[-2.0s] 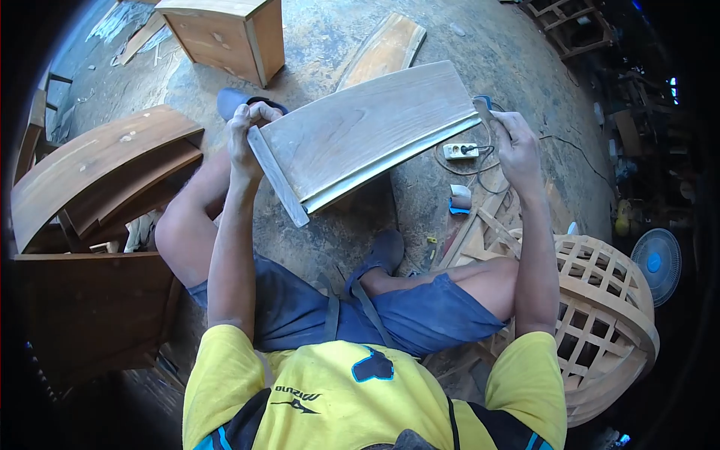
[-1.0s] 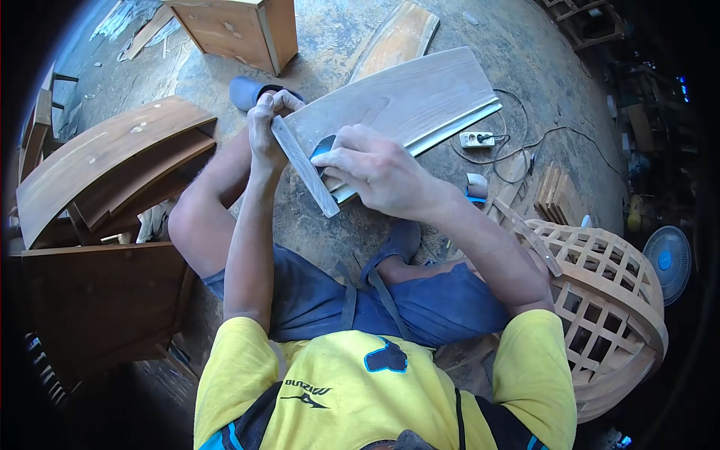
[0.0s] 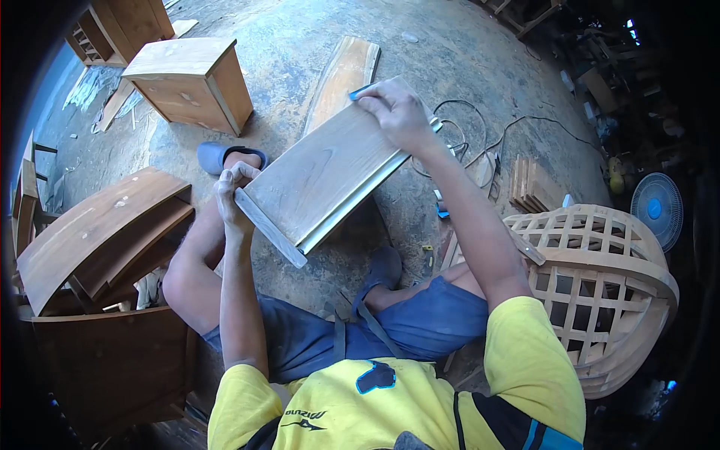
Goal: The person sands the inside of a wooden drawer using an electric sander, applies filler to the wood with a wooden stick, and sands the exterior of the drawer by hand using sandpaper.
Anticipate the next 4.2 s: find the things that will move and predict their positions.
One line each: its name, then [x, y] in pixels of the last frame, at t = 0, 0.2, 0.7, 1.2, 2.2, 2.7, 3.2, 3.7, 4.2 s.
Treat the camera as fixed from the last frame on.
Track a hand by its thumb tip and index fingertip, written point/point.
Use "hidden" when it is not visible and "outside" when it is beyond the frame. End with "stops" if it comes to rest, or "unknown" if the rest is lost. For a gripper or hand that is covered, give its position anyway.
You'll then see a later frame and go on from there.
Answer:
wooden drawer: [332, 174] [331, 165] [320, 174] [337, 152] [337, 151] [329, 190] [329, 173] [319, 178] [304, 181]
blue-backed sandpaper piece: [361, 92] [429, 72] [319, 120] [310, 173] [297, 153] [291, 141] [380, 81] [298, 164] [304, 179]
right hand: [365, 104]/[365, 101] [417, 74]/[417, 76] [307, 149]/[304, 141] [315, 187]/[316, 180] [288, 189]/[289, 180] [299, 148]/[298, 141] [390, 93]/[389, 87] [313, 188]/[303, 179] [317, 179]/[311, 173]

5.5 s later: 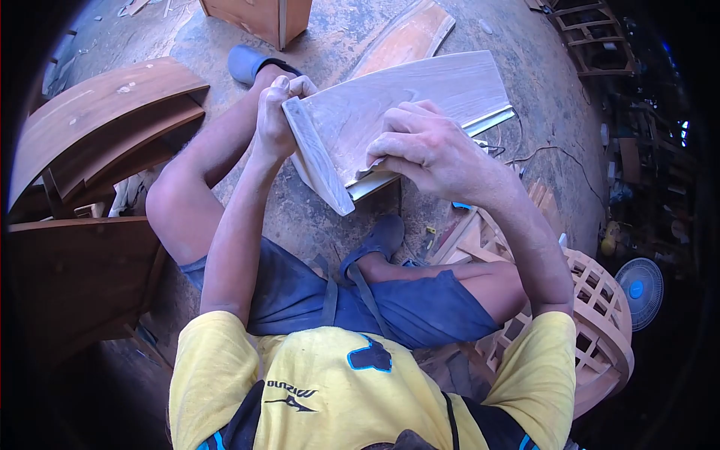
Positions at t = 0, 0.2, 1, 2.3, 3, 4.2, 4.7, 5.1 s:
wooden drawer: [382, 121] [385, 122] [410, 110] [413, 107] [379, 98] [379, 90] [390, 110] [405, 104]
blue-backed sandpaper piece: [367, 169] [427, 113] [302, 103] [306, 104] [290, 155] [311, 117] [433, 50] [512, 68]
left hand: [277, 77]/[314, 108] [275, 76]/[314, 105] [257, 70]/[296, 91] [284, 86]/[311, 101] [273, 67]/[297, 93] [294, 84]/[295, 80] [274, 74]/[298, 105] [276, 79]/[301, 110]
right hand: [388, 158]/[384, 148] [435, 116]/[436, 112] [315, 119]/[325, 111] [305, 110]/[321, 111] [312, 163]/[323, 156] [319, 120]/[330, 117] [414, 55]/[426, 64] [503, 52]/[508, 60]

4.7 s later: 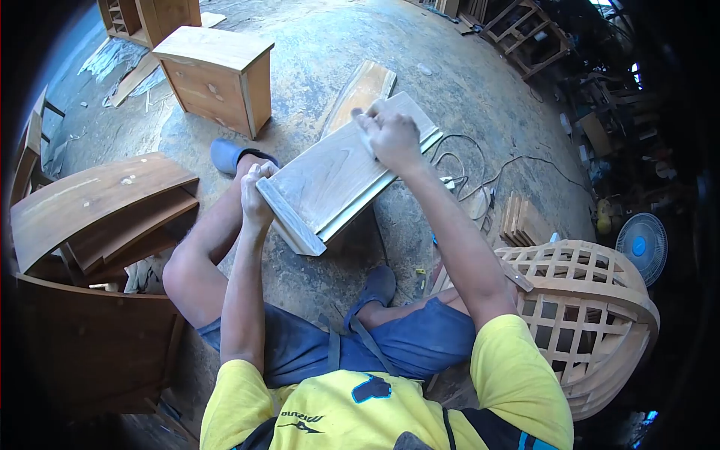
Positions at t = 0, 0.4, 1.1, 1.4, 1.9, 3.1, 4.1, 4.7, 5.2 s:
wooden drawer: [343, 174] [354, 166] [362, 172] [366, 184] [398, 168] [322, 174] [333, 173] [329, 176] [324, 175]
blue-backed sandpaper piece: [362, 117] [435, 105] [469, 192] [483, 196] [499, 187] [367, 162] [303, 209] [422, 119] [311, 227]
left hand: [251, 164]/[274, 186] [253, 168]/[276, 189] [388, 140]/[358, 139] [394, 134]/[354, 143] [340, 129]/[325, 172] [222, 194]/[247, 190] [233, 194]/[255, 193] [222, 187]/[249, 200] [224, 186]/[251, 198]
right hand: [349, 126]/[360, 130] [422, 95]/[430, 100] [472, 180]/[466, 179] [488, 186]/[481, 186] [489, 186]/[497, 182] [383, 176]/[372, 165] [327, 212]/[314, 205] [427, 131]/[421, 125] [338, 214]/[321, 221]

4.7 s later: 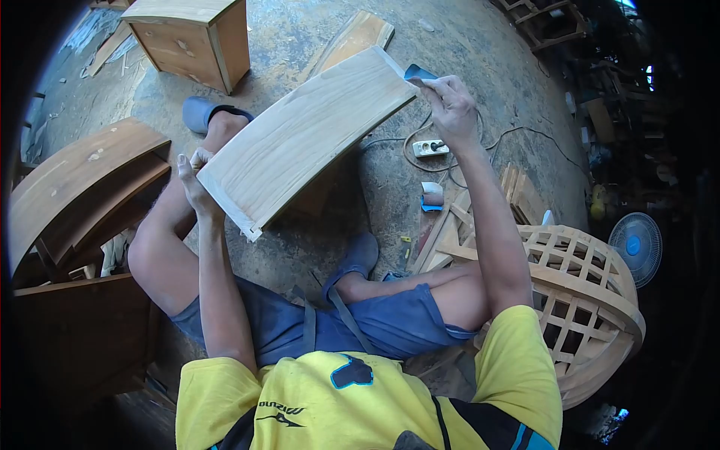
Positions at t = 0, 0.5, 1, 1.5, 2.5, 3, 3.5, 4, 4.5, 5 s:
blue-backed sandpaper piece: [420, 75] [275, 203] [296, 173] [321, 142] [338, 127] [419, 76] [248, 196] [344, 123] [370, 52] [239, 119]
right hand: [424, 90]/[418, 83] [307, 187]/[286, 196] [325, 164]/[306, 167] [348, 138]/[329, 140] [356, 130]/[340, 128] [414, 90]/[405, 86] [281, 198]/[262, 196] [354, 141]/[347, 130] [357, 70]/[349, 63] [248, 148]/[231, 141]

